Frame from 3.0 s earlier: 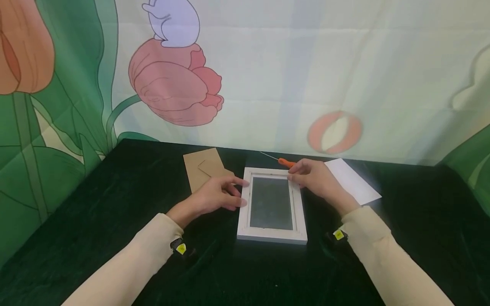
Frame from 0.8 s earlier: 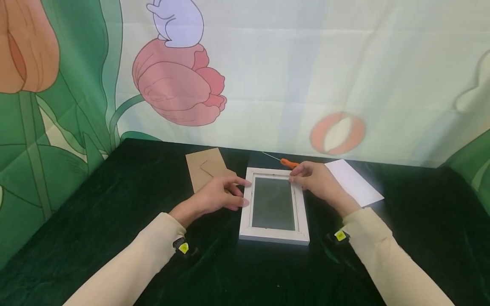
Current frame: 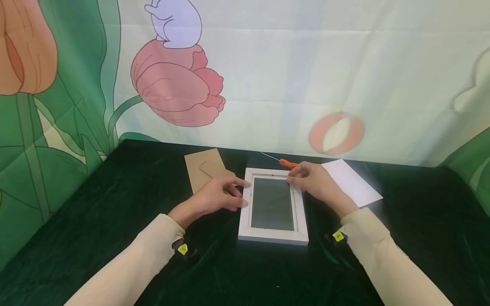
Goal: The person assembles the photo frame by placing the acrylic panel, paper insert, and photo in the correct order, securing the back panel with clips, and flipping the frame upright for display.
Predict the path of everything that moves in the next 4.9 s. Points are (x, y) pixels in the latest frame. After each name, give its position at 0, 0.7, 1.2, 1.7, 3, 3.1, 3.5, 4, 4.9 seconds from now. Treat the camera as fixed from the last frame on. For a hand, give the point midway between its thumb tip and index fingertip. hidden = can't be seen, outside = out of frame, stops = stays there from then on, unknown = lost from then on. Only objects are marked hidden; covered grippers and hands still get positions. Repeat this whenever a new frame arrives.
right hand: (286, 176) (286, 177) (286, 178) (290, 176) (327, 158) (331, 158) (340, 162) (345, 167) (345, 173)

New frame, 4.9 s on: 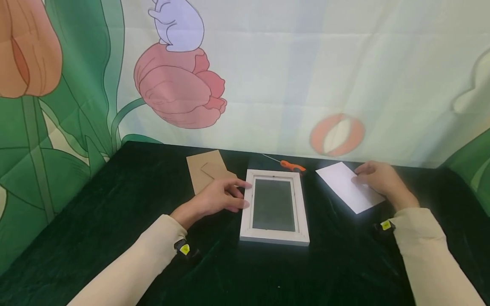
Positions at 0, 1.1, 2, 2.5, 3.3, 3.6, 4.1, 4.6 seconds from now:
white paper sheet: (349, 186) (351, 179) (344, 163) (325, 160) (295, 171) (290, 175) (280, 180) (274, 185)
right hand: (346, 174) (353, 165) (351, 147) (334, 145) (307, 157) (301, 160) (292, 166) (287, 171)

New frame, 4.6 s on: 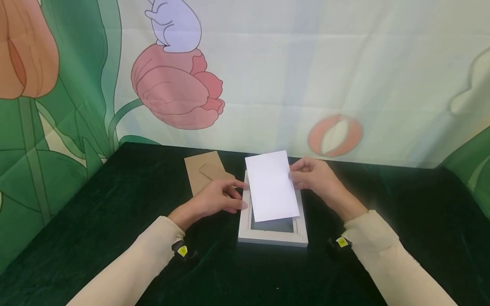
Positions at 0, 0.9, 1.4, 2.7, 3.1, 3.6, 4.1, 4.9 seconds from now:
white paper sheet: (272, 186) (271, 196) (272, 197) (271, 200) stops
right hand: (285, 172) (285, 183) (284, 177) stops

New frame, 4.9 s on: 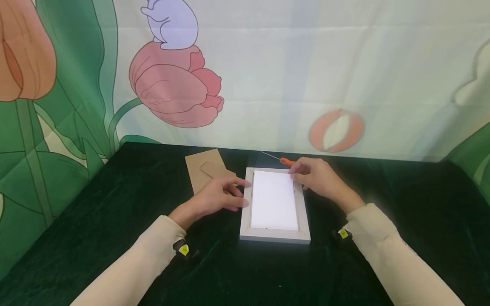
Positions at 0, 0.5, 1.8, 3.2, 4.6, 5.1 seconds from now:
left hand: (249, 191) (249, 190) (248, 191) (248, 191) (215, 156) (205, 144)

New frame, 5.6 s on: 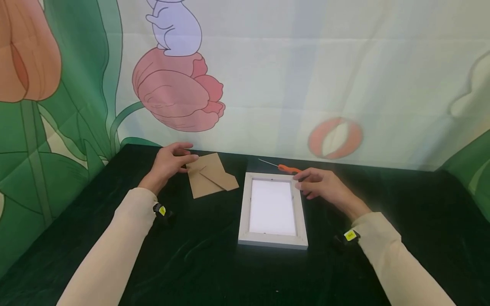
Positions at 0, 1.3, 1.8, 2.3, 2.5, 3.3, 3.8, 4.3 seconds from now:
brown back panel with stand: (207, 175) (205, 175) (206, 177) (207, 175) (207, 173) (209, 161) (214, 150) (234, 156)
left hand: (199, 151) (196, 163) (196, 165) (195, 163) (195, 158) (196, 138) (198, 129) (217, 131)

